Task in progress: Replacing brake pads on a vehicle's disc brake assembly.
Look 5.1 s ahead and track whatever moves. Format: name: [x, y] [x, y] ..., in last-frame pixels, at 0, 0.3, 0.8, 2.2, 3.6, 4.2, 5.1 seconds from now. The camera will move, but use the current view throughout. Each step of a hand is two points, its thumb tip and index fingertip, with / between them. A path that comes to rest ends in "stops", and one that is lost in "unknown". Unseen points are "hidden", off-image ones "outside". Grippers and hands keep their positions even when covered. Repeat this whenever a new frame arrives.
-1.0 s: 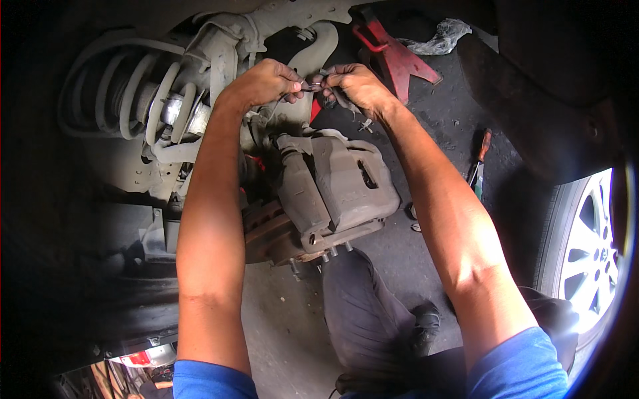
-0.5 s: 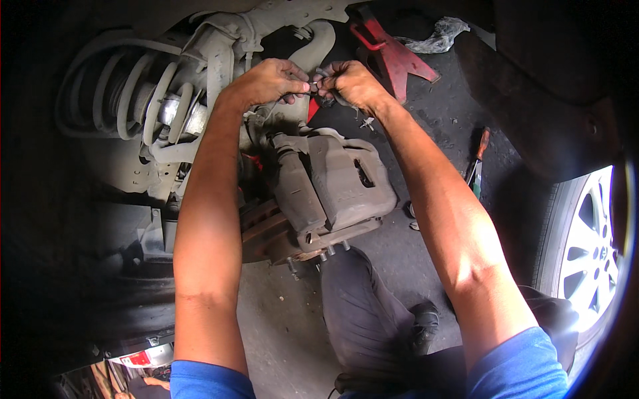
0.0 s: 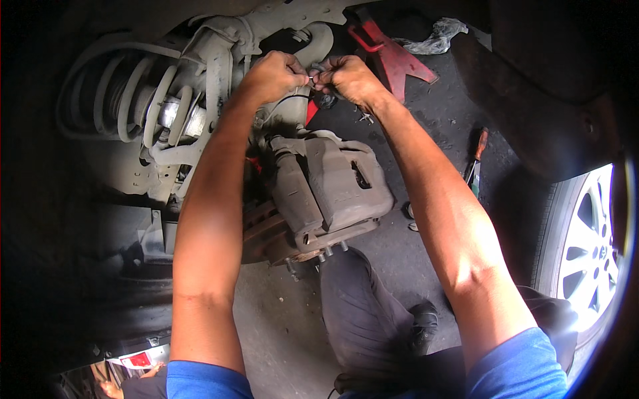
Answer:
left hand: [307, 81]/[300, 77] [303, 77]/[300, 80] [293, 74]/[293, 77] [301, 92]/[297, 99] stops

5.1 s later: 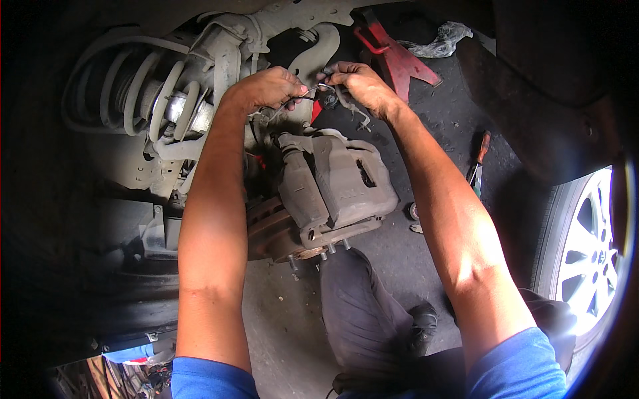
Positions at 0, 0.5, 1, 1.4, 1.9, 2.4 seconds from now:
gray sensor cable with metal bracket: [344, 101] [346, 103] [346, 108] [353, 103] [352, 135] [401, 121]
right hand: [330, 79]/[320, 79] [331, 86]/[323, 86] [333, 84]/[327, 84] [336, 83]/[330, 85] [344, 116]/[346, 114] [402, 133]/[402, 130]

